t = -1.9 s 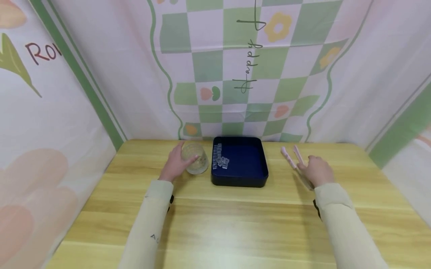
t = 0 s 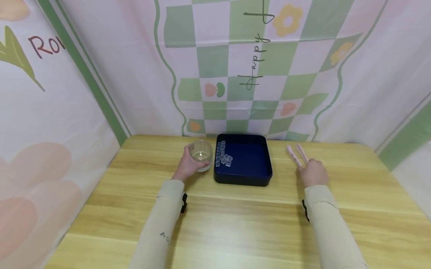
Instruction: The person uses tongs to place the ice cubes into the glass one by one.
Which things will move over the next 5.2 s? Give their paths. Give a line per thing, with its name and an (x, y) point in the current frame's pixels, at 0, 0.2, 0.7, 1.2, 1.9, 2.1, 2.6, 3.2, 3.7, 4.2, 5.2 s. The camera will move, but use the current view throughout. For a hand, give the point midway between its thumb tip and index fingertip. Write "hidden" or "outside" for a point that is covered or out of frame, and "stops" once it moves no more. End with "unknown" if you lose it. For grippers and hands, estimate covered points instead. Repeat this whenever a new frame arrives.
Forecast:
pink tongs: (302, 162) (302, 160) (298, 146) (283, 141) (259, 156) (255, 158) (249, 162) (248, 163) (249, 164) (250, 164) (255, 151)
clear ice cube: (228, 164) (228, 164) (228, 164) (228, 164) (228, 164) (228, 164) (228, 164) (228, 164) (229, 162) (229, 163) (233, 145)
right hand: (312, 168) (312, 164) (309, 148) (295, 143) (270, 157) (266, 159) (259, 163) (258, 165) (258, 165) (260, 166) (266, 153)

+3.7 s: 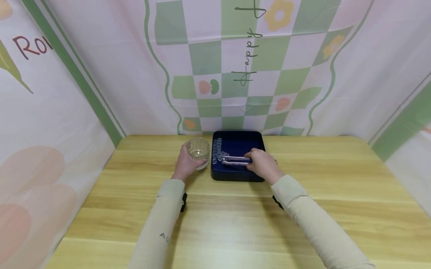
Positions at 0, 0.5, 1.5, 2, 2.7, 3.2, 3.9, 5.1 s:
pink tongs: (245, 161) (247, 161) (251, 148) (236, 144) (225, 149) (224, 149) (224, 150) (241, 148)
clear ice cube: (225, 160) (226, 160) (229, 143) (214, 140) (204, 146) (202, 148) (203, 148) hidden
right hand: (255, 162) (256, 163) (262, 149) (246, 146) (235, 150) (234, 151) (233, 152) (252, 149)

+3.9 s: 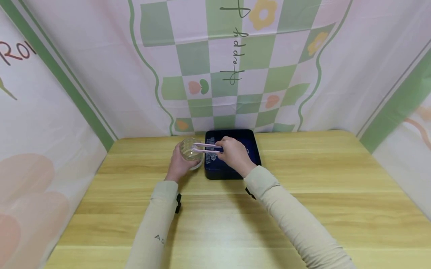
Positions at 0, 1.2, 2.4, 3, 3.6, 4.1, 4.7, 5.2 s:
pink tongs: (215, 149) (233, 146) (238, 156) (239, 156) (241, 155) (241, 151) (229, 144) (217, 149)
clear ice cube: (220, 155) (220, 155) (220, 155) (220, 154) (222, 152) (222, 148) (209, 140) (196, 146)
right hand: (225, 150) (244, 147) (247, 157) (248, 157) (250, 156) (250, 152) (239, 145) (226, 150)

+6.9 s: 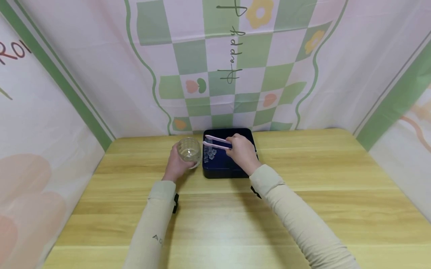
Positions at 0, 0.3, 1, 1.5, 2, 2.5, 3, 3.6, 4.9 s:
pink tongs: (225, 144) (229, 147) (233, 152) (234, 153) (233, 153) (234, 153) (236, 152) (239, 146) (214, 149)
clear ice cube: (213, 152) (213, 152) (213, 152) (213, 152) (213, 152) (215, 151) (217, 150) (219, 141) (193, 147)
right hand: (234, 146) (239, 148) (242, 153) (242, 154) (241, 153) (242, 153) (246, 152) (250, 146) (224, 151)

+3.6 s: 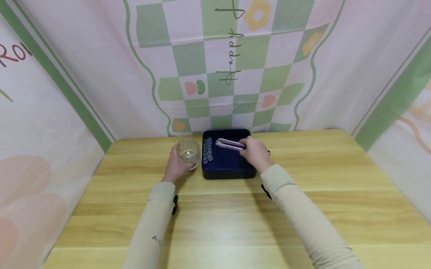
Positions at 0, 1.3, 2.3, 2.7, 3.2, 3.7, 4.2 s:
pink tongs: (238, 146) (213, 150) (216, 147) (225, 147) (230, 155) (230, 159) (229, 159)
clear ice cube: (218, 142) (192, 148) hidden hidden hidden hidden hidden
right hand: (249, 147) (223, 152) (225, 149) (235, 148) (239, 157) (239, 159) (238, 160)

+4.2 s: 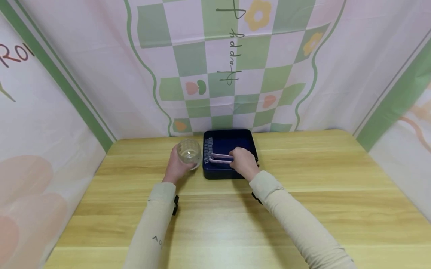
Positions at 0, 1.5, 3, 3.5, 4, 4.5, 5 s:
pink tongs: (230, 159) (233, 158) (230, 146) (215, 151) (214, 152) (219, 149) (230, 150)
clear ice cube: (211, 158) (214, 156) (209, 140) (193, 147) (193, 149) hidden hidden
right hand: (239, 160) (243, 158) (240, 147) (226, 151) (224, 153) (229, 151) (240, 151)

